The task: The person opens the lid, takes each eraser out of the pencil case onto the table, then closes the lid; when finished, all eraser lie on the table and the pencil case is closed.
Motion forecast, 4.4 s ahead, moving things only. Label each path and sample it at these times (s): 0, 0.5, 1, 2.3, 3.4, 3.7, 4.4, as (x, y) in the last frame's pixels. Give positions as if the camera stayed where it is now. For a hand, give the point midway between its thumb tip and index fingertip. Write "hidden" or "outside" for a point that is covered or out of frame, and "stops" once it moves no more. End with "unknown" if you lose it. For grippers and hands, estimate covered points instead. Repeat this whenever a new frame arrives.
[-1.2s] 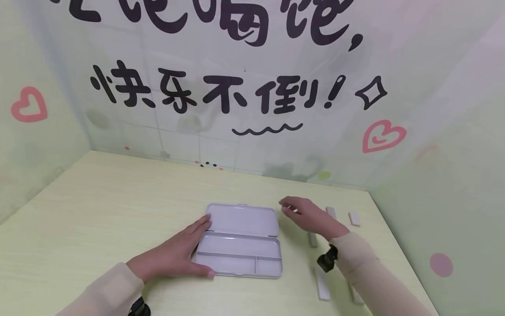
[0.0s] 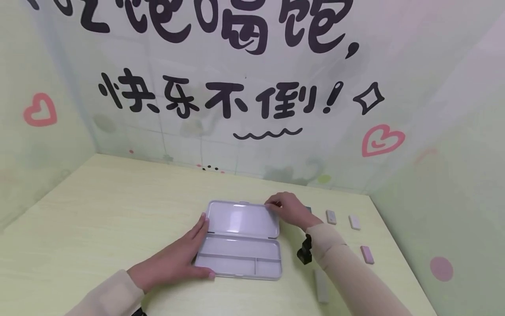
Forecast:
lavender pencil case: (240, 242) (240, 242) (241, 243) (240, 253) (238, 256) (238, 255) (238, 236)
left hand: (212, 247) (209, 245) (210, 245) (214, 245) (217, 255) (217, 256) (216, 234)
right hand: (267, 208) (270, 208) (274, 212) (263, 268) (263, 260) (263, 260) (261, 239)

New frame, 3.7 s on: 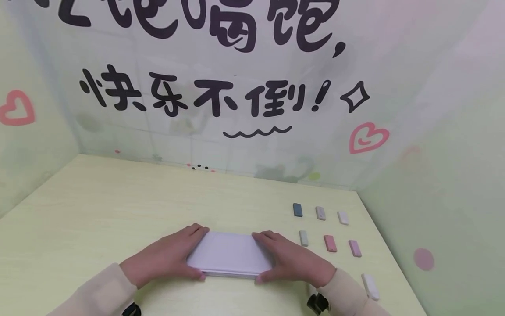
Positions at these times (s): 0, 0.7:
lavender pencil case: (230, 255) (229, 235)
left hand: (208, 256) (207, 234)
right hand: (255, 258) (252, 237)

